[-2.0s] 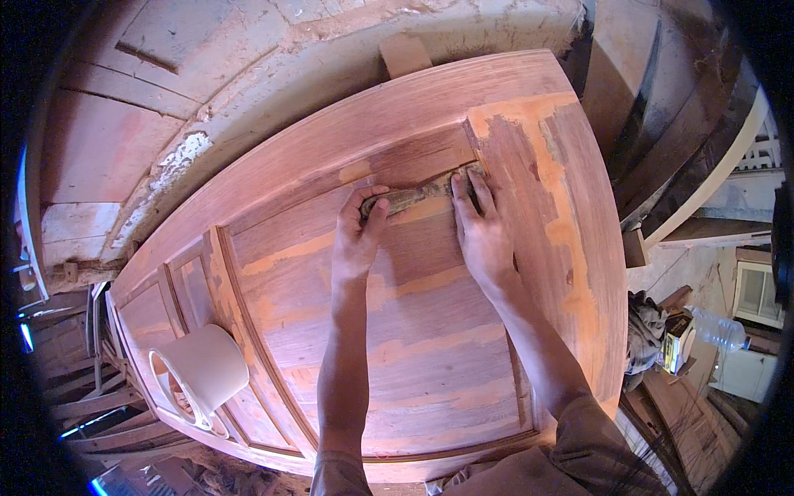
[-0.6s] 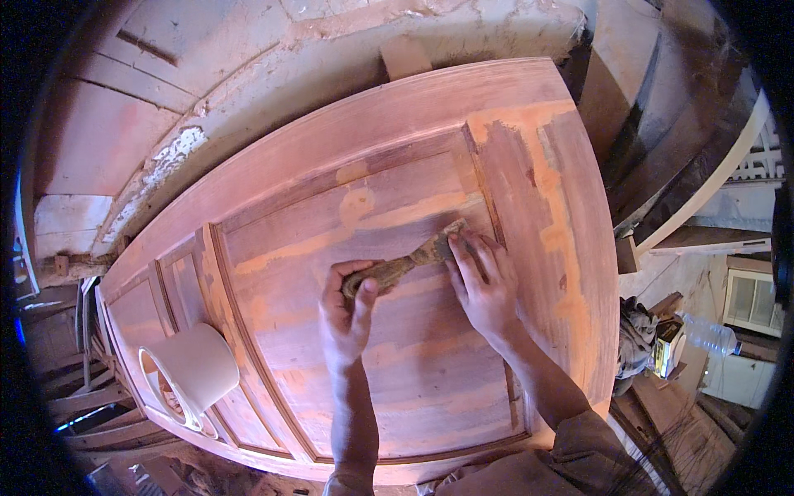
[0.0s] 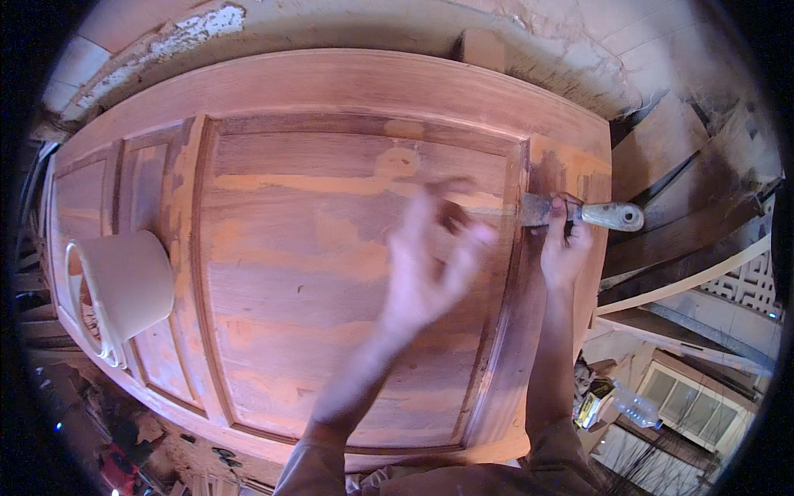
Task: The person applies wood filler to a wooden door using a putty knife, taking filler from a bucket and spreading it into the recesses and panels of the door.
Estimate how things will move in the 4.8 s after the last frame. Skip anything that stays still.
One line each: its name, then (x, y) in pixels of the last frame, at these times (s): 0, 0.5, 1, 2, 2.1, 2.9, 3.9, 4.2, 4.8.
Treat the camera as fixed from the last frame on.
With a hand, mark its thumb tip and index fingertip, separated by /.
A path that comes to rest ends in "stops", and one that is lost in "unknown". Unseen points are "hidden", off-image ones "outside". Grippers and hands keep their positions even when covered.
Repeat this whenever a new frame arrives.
metal putty knife with worn handle: (581, 213) (582, 197) (580, 201) (586, 196) (586, 195) (582, 207) (585, 217) (586, 177) (575, 222)
left hand: (488, 233)/(468, 189) (399, 175)/(386, 160) (413, 183)/(398, 168) (417, 185)/(404, 172) (416, 186)/(404, 172) (418, 184)/(406, 173) (418, 185)/(404, 176) (416, 184)/(403, 175) (444, 211)/(420, 175)
right hand: (554, 205)/(550, 201) (556, 185)/(550, 184) (550, 189)/(549, 190) (556, 185)/(553, 184) (556, 182)/(553, 181) (558, 193)/(553, 190) (555, 205)/(552, 203) (562, 170)/(557, 171) (537, 206)/(544, 195)

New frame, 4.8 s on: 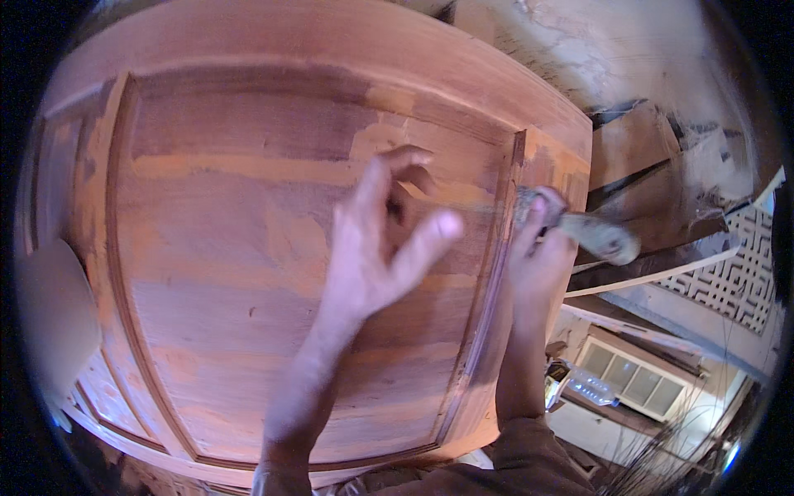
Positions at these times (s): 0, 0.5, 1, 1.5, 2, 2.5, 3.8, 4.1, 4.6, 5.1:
metal putty knife with worn handle: (573, 226) (442, 206) (444, 178) (442, 171) (442, 171) (446, 171) (568, 196) (566, 196) (565, 192) (587, 211)
left hand: (454, 214)/(413, 161) (403, 209)/(400, 188) (398, 170)/(403, 155) (394, 162)/(402, 150) (405, 162)/(407, 150) (402, 158)/(409, 146) (393, 190)/(386, 177) (406, 194)/(393, 184) (407, 196)/(389, 187) (419, 194)/(397, 187)
right hand: (534, 205)/(540, 192) (452, 230)/(480, 200) (463, 207)/(488, 177) (460, 201)/(482, 176) (457, 203)/(478, 178) (460, 204)/(482, 176) (538, 188)/(536, 181) (536, 187)/(533, 181) (535, 184)/(536, 179) (565, 198)/(560, 188)

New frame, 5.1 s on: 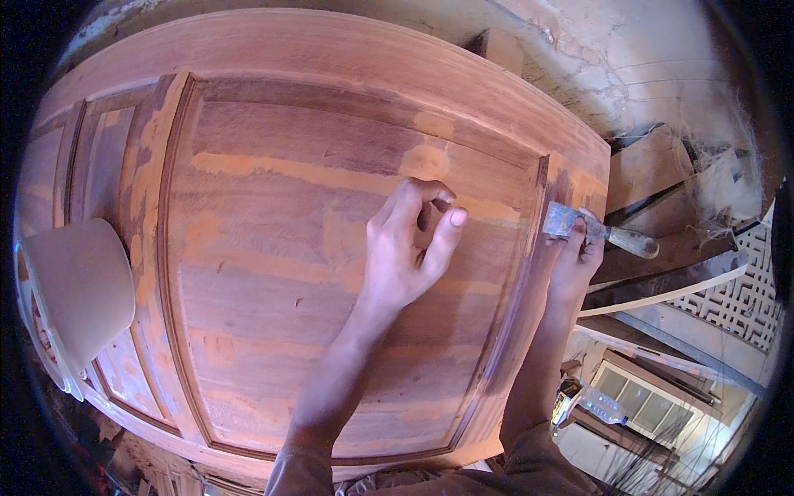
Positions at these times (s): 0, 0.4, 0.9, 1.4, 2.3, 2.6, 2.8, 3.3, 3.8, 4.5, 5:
metal putty knife with worn handle: (602, 232) (489, 246) (462, 218) (475, 194) (470, 191) (487, 207) (500, 305) (585, 226) (574, 214) (608, 228) (463, 262)
left hand: (462, 207)/(443, 200) (509, 275)/(483, 200) (444, 216)/(432, 205) (451, 179)/(448, 174) (453, 176)/(446, 171) (472, 192)/(462, 186) (524, 339)/(506, 297) (237, 383)/(210, 360) (260, 408)/(219, 381) (269, 409)/(225, 378) (440, 299)/(413, 262)
right hand: (582, 219)/(578, 211) (508, 239)/(524, 208) (483, 241)/(506, 213) (489, 223)/(510, 200) (482, 221)/(503, 199) (498, 236)/(525, 210) (512, 274)/(530, 255) (558, 206)/(549, 202) (549, 200)/(544, 196) (590, 215)/(575, 210) (479, 265)/(498, 235)

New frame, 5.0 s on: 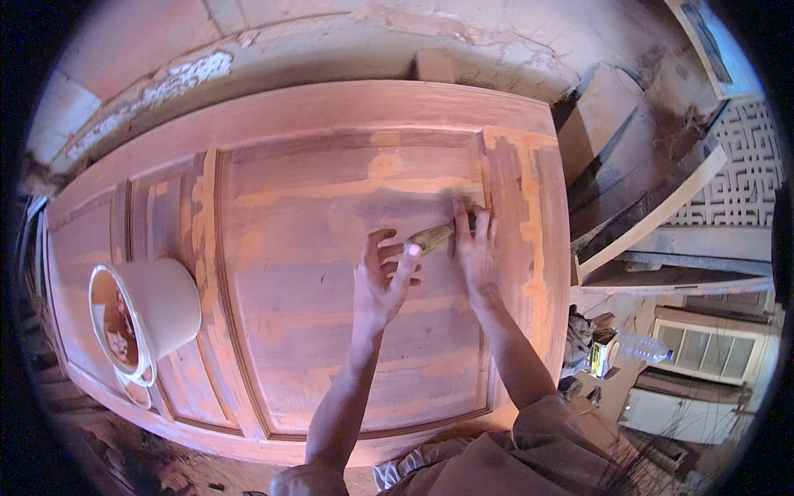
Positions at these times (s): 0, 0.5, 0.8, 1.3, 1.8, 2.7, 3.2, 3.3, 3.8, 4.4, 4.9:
metal putty knife with worn handle: (440, 233) (423, 188) (424, 182) (426, 179) (425, 178) (428, 176) (429, 176) (429, 176) (429, 176) (411, 245) (447, 338)
left hand: (410, 250)/(393, 236) (393, 185)/(393, 183) (397, 177)/(396, 174) (400, 172)/(400, 171) (399, 170)/(398, 171) (402, 167)/(399, 169) (403, 169)/(402, 169) (403, 169)/(403, 169) (401, 171)/(400, 169) (374, 260)/(374, 255) (427, 385)/(418, 369)
right hand: (456, 232)/(460, 204) (458, 218)/(452, 183) (454, 208)/(453, 179) (448, 197)/(456, 181) (448, 196)/(456, 179) (449, 196)/(459, 178) (453, 195)/(462, 180) (453, 195)/(462, 181) (455, 196)/(463, 181) (449, 262)/(458, 244) (451, 333)/(439, 323)

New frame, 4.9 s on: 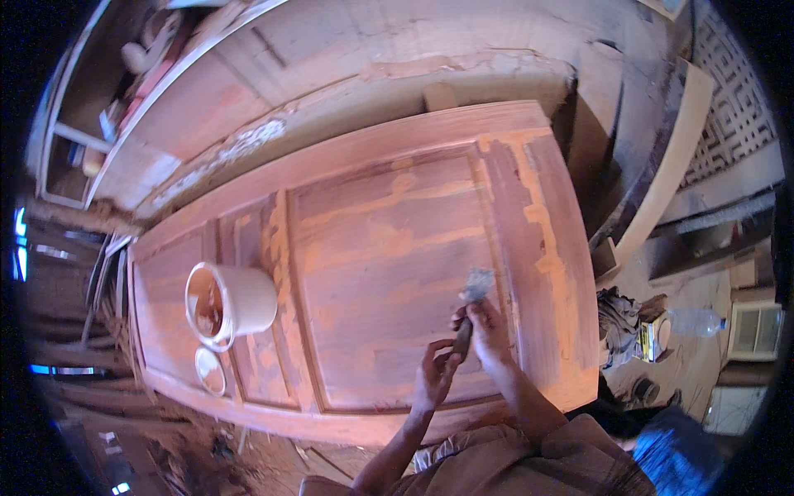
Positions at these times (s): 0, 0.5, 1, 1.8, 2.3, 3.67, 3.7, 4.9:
metal putty knife with worn handle: (470, 312) (536, 326) (530, 335) (607, 344) (594, 359) (564, 362) stops
left hand: (455, 355)/(449, 343) (382, 384)/(385, 376) (385, 389)/(366, 378) (379, 406)/(360, 397) (375, 405)/(359, 396) (375, 405)/(359, 397) (375, 405)/(359, 397) (536, 377)/(534, 350)
right hand: (471, 306)/(464, 300) (552, 312)/(528, 304) (547, 321)/(524, 311) (609, 335)/(601, 333) (588, 352)/(586, 355) (557, 362)/(561, 358) (558, 363)/(562, 358) (547, 356)/(556, 351)

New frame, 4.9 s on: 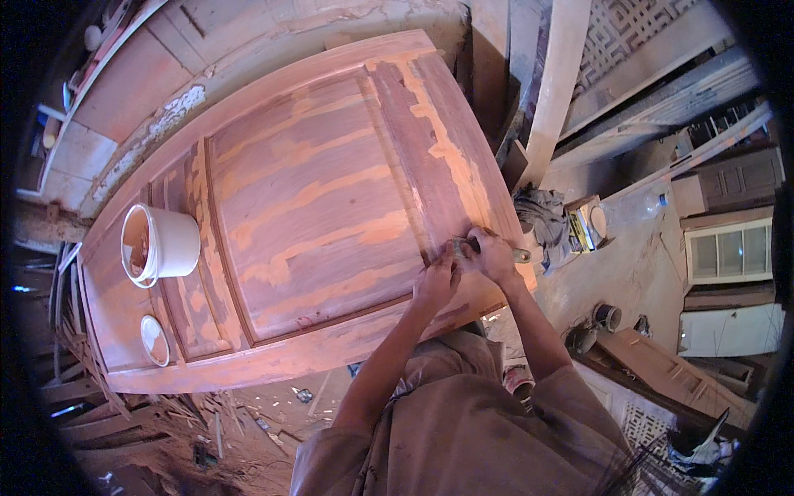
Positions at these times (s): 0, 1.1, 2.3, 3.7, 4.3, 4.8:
metal putty knife with worn handle: (489, 252) (532, 301) (312, 274) (155, 263) (165, 257) (153, 221)
left hand: (459, 270)/(447, 240) (481, 354)/(479, 315) (274, 358)/(275, 362) (225, 366)/(226, 362) (222, 366)/(223, 363) (218, 369)/(220, 365)
right hand: (465, 247)/(473, 241) (513, 302)/(520, 296) (305, 271)/(310, 267) (162, 253)/(154, 262) (177, 257)/(162, 258) (160, 225)/(152, 234)

